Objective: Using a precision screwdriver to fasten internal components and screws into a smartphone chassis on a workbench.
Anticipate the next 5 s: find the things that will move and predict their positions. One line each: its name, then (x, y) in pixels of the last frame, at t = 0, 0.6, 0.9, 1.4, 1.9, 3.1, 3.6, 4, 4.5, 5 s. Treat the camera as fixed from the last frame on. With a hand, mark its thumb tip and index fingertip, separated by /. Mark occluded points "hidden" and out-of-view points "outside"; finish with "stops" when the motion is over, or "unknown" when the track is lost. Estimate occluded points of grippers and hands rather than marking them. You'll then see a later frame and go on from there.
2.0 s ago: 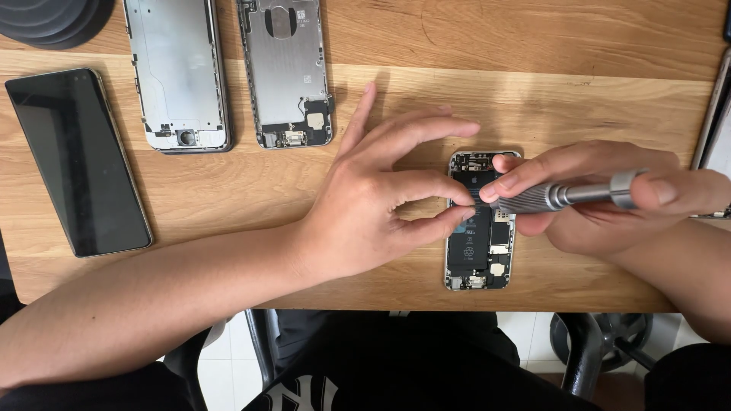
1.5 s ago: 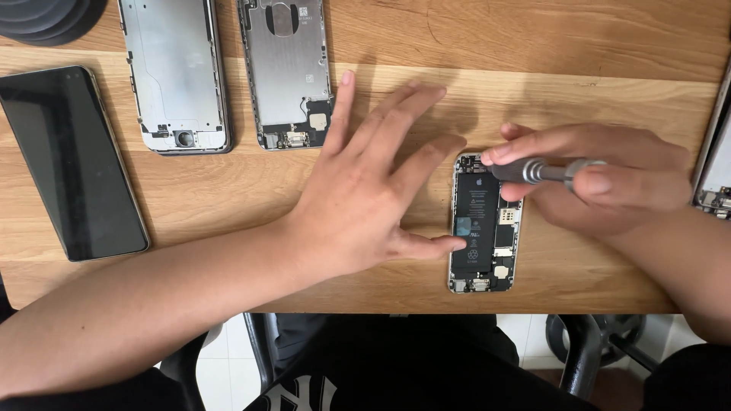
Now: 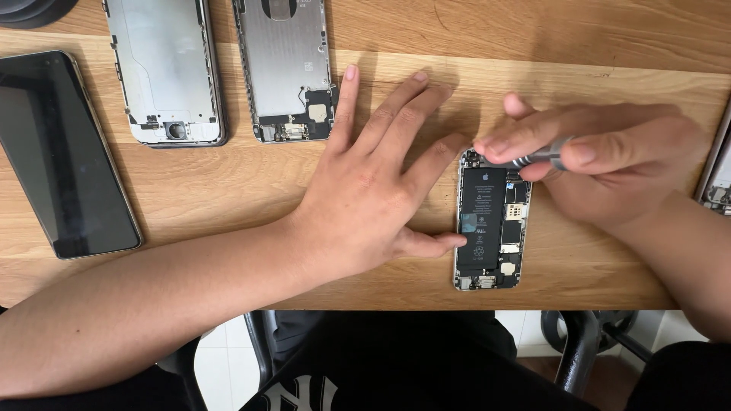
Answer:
silver precision screwdriver: (525, 158) (506, 138) (692, 68) (543, 318) (656, 292) (323, 211) (418, 195) outside outside (612, 221)
phone chassis with black battery: (492, 220) (491, 218) (482, 206) (483, 209) (542, 171) (279, 64) (283, 50) stops
phone chassis with empty silver battery bay and logo cutout: (722, 166) (722, 166) (722, 166) (722, 166) (722, 166) (722, 166) (722, 166) outside outside (564, 197)
left hand: (468, 249)/(452, 136) (468, 256)/(457, 133) (461, 235)/(468, 146) (463, 196)/(474, 142) (447, 217)/(465, 159) outside unknown
right hand: (561, 171)/(553, 159) (474, 177)/(528, 120) (630, 79)/(679, 26) (486, 287)/(516, 258) (608, 218)/(613, 278) (312, 138)/(271, 134) (384, 166)/(378, 124) (681, 158)/(723, 188) (730, 151)/outside (592, 199)/(576, 243)

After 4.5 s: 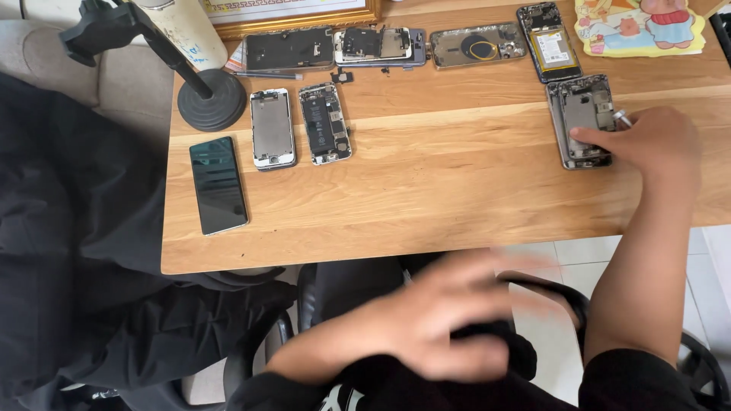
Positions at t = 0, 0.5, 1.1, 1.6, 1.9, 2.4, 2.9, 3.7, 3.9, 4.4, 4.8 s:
silver precision screwdriver: (623, 119) (510, 170) (484, 171) (447, 98) (421, 98) (412, 117) (409, 122) (410, 124) (412, 129) (409, 121) (411, 120)
phone chassis with empty silver battery bay and logo cutout: (587, 119) (477, 162) (429, 169) (433, 173) (423, 172) (417, 161) (418, 165) stops
left hand: (504, 357)/(557, 317) (420, 228)/(422, 189) (422, 231)/(425, 199) (402, 202)/(418, 202) (407, 200)/(408, 205) (408, 185)/(403, 195) (407, 184)/(402, 197) (408, 191)/(404, 201) stops
right hand: (571, 133)/(648, 139) (491, 158)/(502, 194) (470, 167)/(474, 190) (440, 110)/(434, 89) (418, 117)/(426, 73) (414, 130)/(412, 107) (402, 142)/(409, 111) (401, 150)/(409, 112) (405, 143)/(413, 119) (412, 132)/(416, 108) (406, 148)/(416, 106)

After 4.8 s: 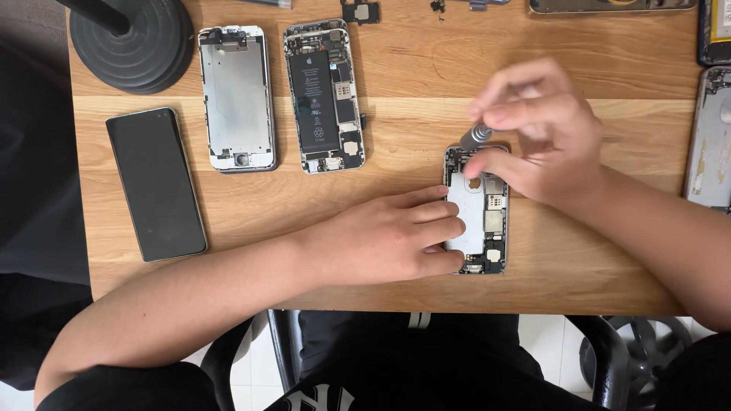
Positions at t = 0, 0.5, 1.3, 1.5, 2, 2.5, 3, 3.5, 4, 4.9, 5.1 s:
silver precision screwdriver: (480, 134) (482, 128) (513, 134) (513, 141) (506, 104) (490, 122) (487, 149) (489, 129) (491, 148) (482, 140) (478, 148)
left hand: (447, 239)/(445, 253) (451, 239)/(448, 251) (466, 203)/(461, 174) (469, 192)/(469, 177) (470, 210)/(469, 199) (458, 237)/(448, 144) (461, 238)/(452, 146) (461, 235)/(452, 140) (462, 236)/(453, 142) stops
right hand: (460, 171)/(498, 118) (503, 107)/(500, 114) (490, 162)/(552, 100) (485, 162)/(556, 110) (484, 133)/(529, 62) (475, 141)/(506, 99) (489, 139)/(496, 148) (472, 150)/(506, 106) (474, 190)/(504, 141) (470, 147)/(496, 118) (480, 145)/(490, 142)

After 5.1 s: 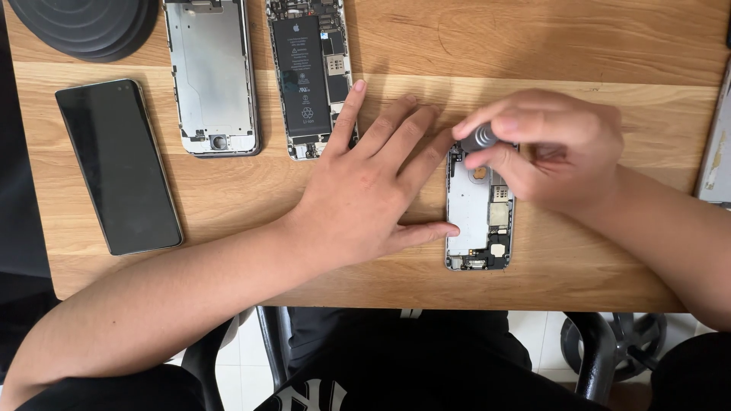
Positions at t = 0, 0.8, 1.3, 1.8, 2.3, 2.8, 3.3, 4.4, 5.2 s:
silver precision screwdriver: (483, 136) (487, 131) (493, 123) (493, 117) (515, 117) (555, 96) (567, 72) (485, 117) (483, 129)
left hand: (462, 232)/(449, 131) (464, 231)/(455, 127) (463, 230)/(455, 128) (463, 232)/(453, 127) (469, 213)/(459, 145) (473, 199)/(471, 182) (470, 201)/(473, 189) (464, 219)/(447, 129) (465, 218)/(449, 125)
right hand: (484, 132)/(499, 130) (464, 159)/(509, 116) (506, 131)/(532, 101) (511, 95)/(529, 94) (484, 149)/(556, 80) (522, 133)/(620, 39) (527, 109)/(626, 9) (471, 135)/(510, 94) (501, 129)/(501, 121)

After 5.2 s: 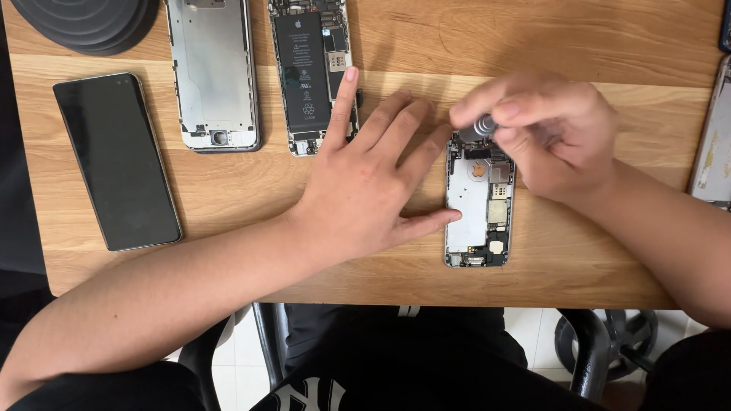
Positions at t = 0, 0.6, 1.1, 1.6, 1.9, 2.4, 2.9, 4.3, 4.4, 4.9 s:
silver precision screwdriver: (483, 126) (488, 108) (517, 100) (549, 60) (522, 71) (494, 102) (490, 121) (523, 123) (523, 123) (520, 111)
left hand: (464, 215)/(449, 122) (465, 220)/(449, 122) (468, 195)/(453, 135) (466, 192)/(460, 181) (467, 195)/(465, 187) (462, 263)/(423, 261) (447, 280)/(412, 260) stops
right hand: (501, 126)/(501, 118) (517, 92)/(516, 78) (490, 135)/(559, 57) (519, 79)/outside (497, 96)/(565, 20) (479, 121)/(522, 73) (472, 155)/(514, 106) (498, 166)/(545, 116) (498, 139)/(543, 116) (517, 138)/(550, 94)

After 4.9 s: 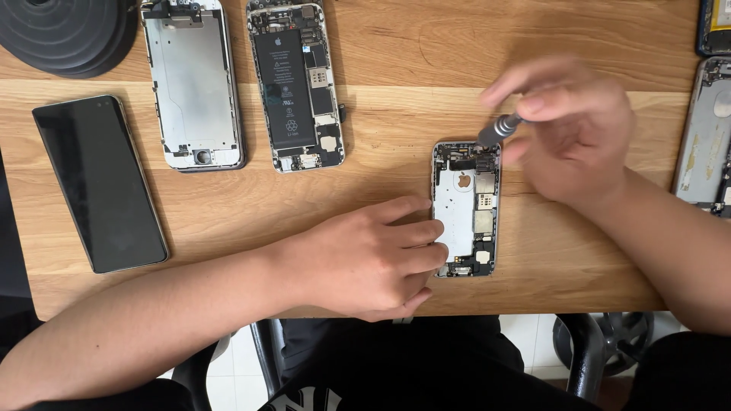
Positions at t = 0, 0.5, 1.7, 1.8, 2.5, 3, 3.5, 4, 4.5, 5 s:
silver precision screwdriver: (504, 126) (499, 124) (512, 103) (536, 91) (572, 117) (544, 122) (536, 128) (539, 139) (541, 122) (531, 123)
left hand: (440, 289)/(402, 276) (438, 288)/(403, 276) (445, 284)/(428, 272) (453, 262)/(440, 268) (464, 218)/(463, 206) (462, 219)/(461, 214) (446, 259)/(434, 260) (444, 254)/(430, 266) (436, 271)/(428, 271) (442, 260)/(431, 270)
right hand: (502, 151)/(531, 110) (515, 101)/(522, 107) (493, 130)/(544, 67) (516, 126)/(590, 33) (535, 139)/(660, 69) (521, 136)/(576, 100) (517, 142)/(567, 105) (518, 171)/(571, 131) (546, 129)/(578, 92) (505, 156)/(561, 99)

